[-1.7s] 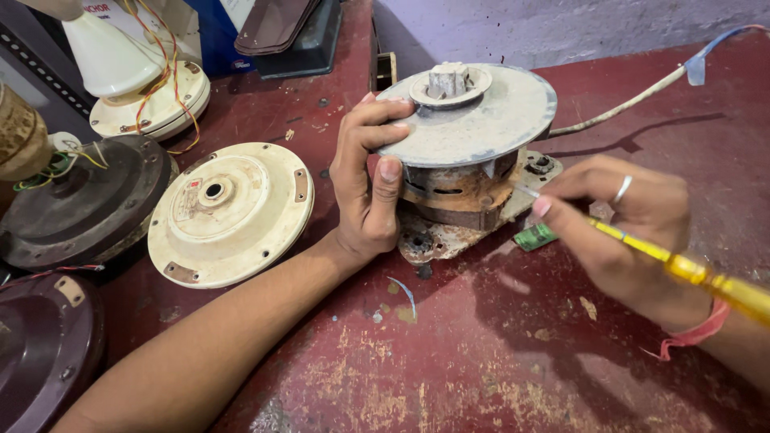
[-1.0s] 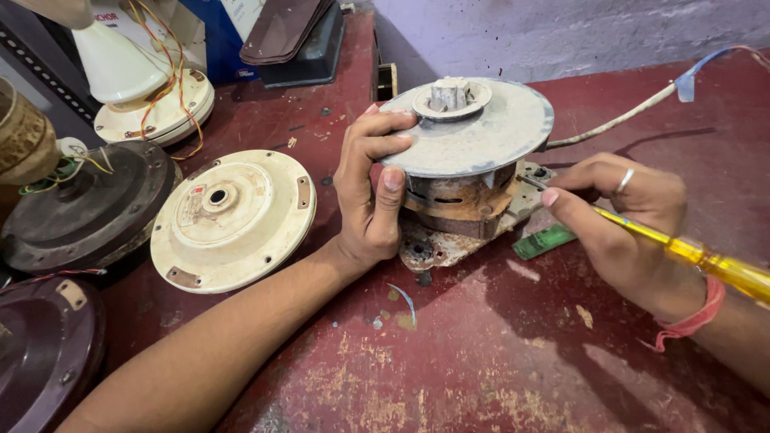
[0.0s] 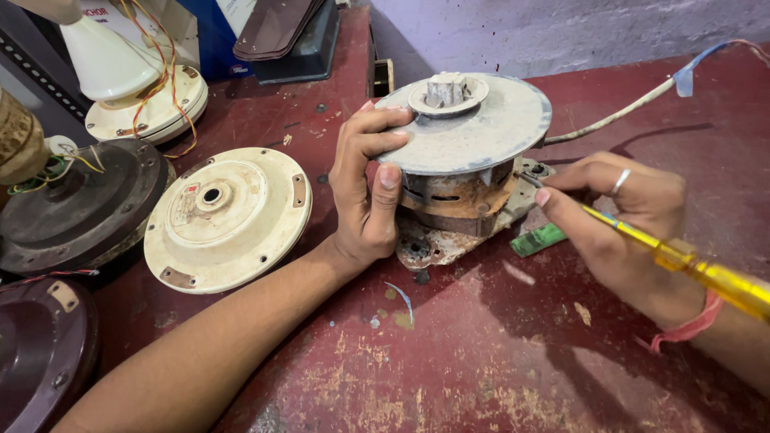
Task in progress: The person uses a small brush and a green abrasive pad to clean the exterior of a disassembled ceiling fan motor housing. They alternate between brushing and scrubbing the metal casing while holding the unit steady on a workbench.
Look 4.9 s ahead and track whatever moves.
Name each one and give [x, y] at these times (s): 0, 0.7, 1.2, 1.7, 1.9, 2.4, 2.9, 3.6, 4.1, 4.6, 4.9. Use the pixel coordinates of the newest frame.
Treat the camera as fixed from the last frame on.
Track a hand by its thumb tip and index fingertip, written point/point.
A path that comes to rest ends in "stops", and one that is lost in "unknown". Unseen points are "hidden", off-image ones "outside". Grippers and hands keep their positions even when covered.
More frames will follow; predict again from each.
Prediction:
yellow-handled screwdriver: [671, 255] [635, 271] [631, 287] [650, 262] [647, 302] [639, 285] [633, 288] [647, 301] [650, 282] [628, 312] [641, 302]
right hand: [545, 194]/[545, 197] [537, 186]/[542, 192] [531, 192]/[540, 197] [534, 188]/[540, 201] [534, 193]/[538, 204] [537, 185]/[549, 199] [529, 189]/[545, 203] [530, 188]/[541, 200] [535, 180]/[542, 193] [515, 200]/[525, 210] [520, 206]/[529, 212]

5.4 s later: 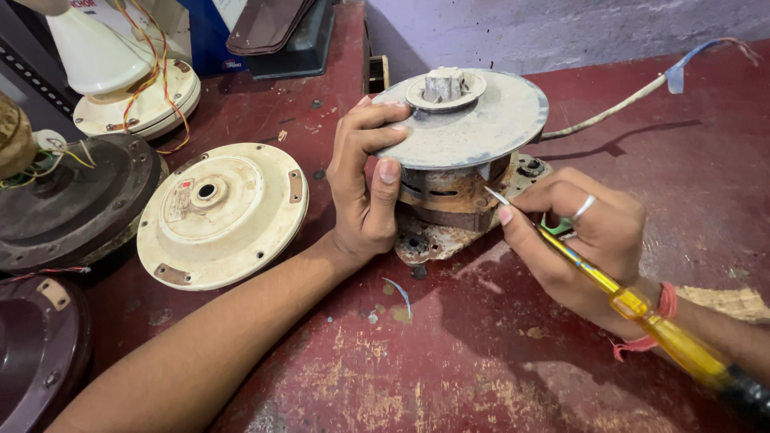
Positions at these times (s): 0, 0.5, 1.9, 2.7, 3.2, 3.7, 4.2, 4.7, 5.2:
yellow-handled screwdriver: [628, 303] [637, 297] [636, 283] [617, 305] [626, 299] [649, 309] [629, 307] [638, 294] [643, 311]
right hand: [513, 205]/[522, 210] [515, 202]/[522, 209] [523, 181]/[535, 194] [513, 198]/[527, 207] [512, 201]/[526, 208] [521, 200]/[528, 208] [513, 202]/[519, 213] [516, 206]/[523, 215] [513, 202]/[519, 208]

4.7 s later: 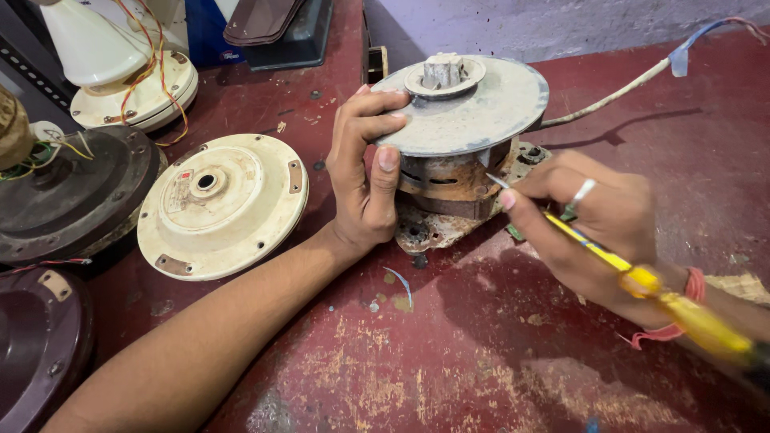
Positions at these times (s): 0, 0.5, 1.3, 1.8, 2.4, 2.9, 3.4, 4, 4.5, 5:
yellow-handled screwdriver: [639, 280] [644, 297] [698, 208] [690, 229] [688, 223] [672, 252] [692, 201] [724, 188] [686, 248] [645, 304]
right hand: [516, 193]/[524, 202] [514, 189]/[519, 195] [545, 170]/[541, 179] [544, 174]/[540, 190] [546, 168]/[543, 181] [535, 183]/[534, 202] [540, 178]/[534, 186] [560, 169]/[555, 182] [548, 197]/[558, 187] [518, 217]/[522, 203]

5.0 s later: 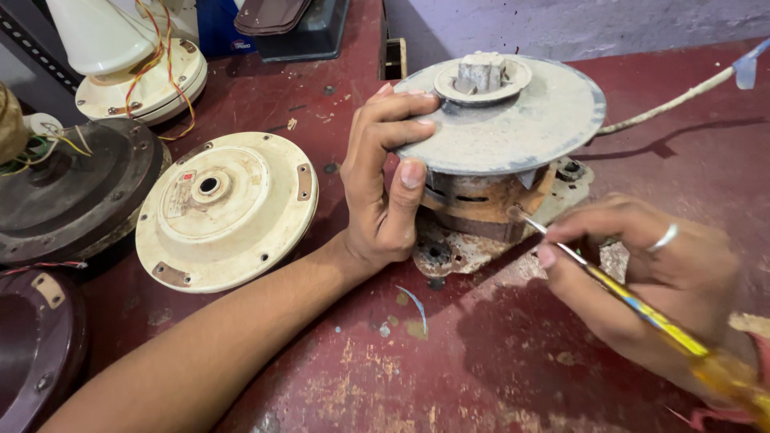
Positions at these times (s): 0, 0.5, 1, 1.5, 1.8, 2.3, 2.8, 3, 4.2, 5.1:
yellow-handled screwdriver: [713, 367] [744, 284] outside [756, 252] [757, 257] [757, 250] [760, 298] [756, 328] [749, 270] [733, 340]
right hand: [555, 246]/[561, 231] [549, 213]/[544, 206] [563, 197]/[557, 194] [555, 206]/[548, 202] [553, 208]/[545, 205] [567, 210]/[554, 211] [582, 220]/[574, 235] [579, 226]/[573, 237] [577, 203]/[560, 209] [569, 221]/[557, 227]

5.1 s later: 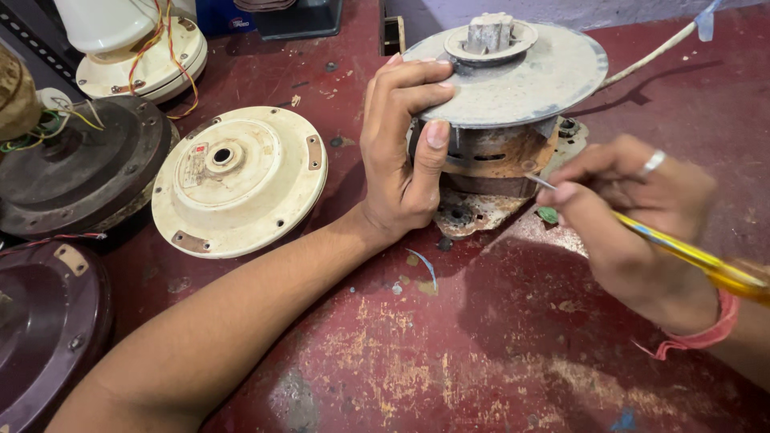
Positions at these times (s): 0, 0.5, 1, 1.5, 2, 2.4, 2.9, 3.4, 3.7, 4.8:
yellow-handled screwdriver: [725, 274] [663, 285] [707, 260] [658, 266] [671, 266] [640, 271] [752, 210] [758, 181] [744, 208] [755, 60]
right hand: [574, 177]/[564, 182] [533, 186]/[541, 190] [540, 174]/[544, 184] [524, 190]/[531, 199] [522, 184]/[524, 189] [503, 190]/[512, 187] [575, 155]/[571, 178] [554, 149]/[555, 152] [556, 159]/[562, 164] [581, 120]/[570, 130]

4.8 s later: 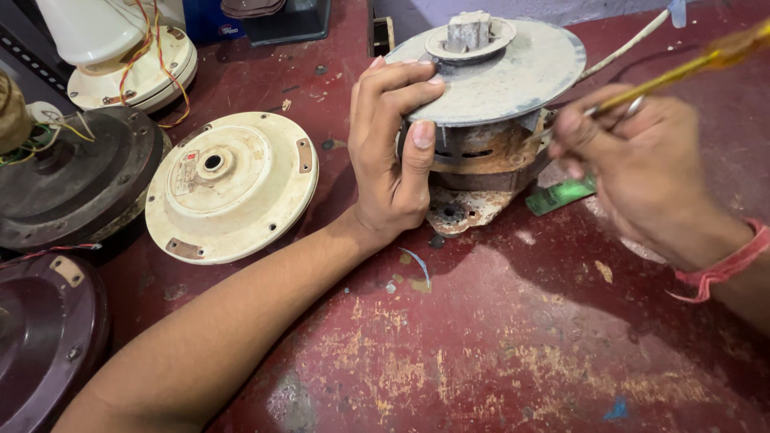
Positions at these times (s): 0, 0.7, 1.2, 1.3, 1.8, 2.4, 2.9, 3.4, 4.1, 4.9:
yellow-handled screwdriver: [728, 51] [732, 48] [735, 37] outside [769, 67] [764, 64] [760, 56] [749, 110] [725, 47] [725, 52]

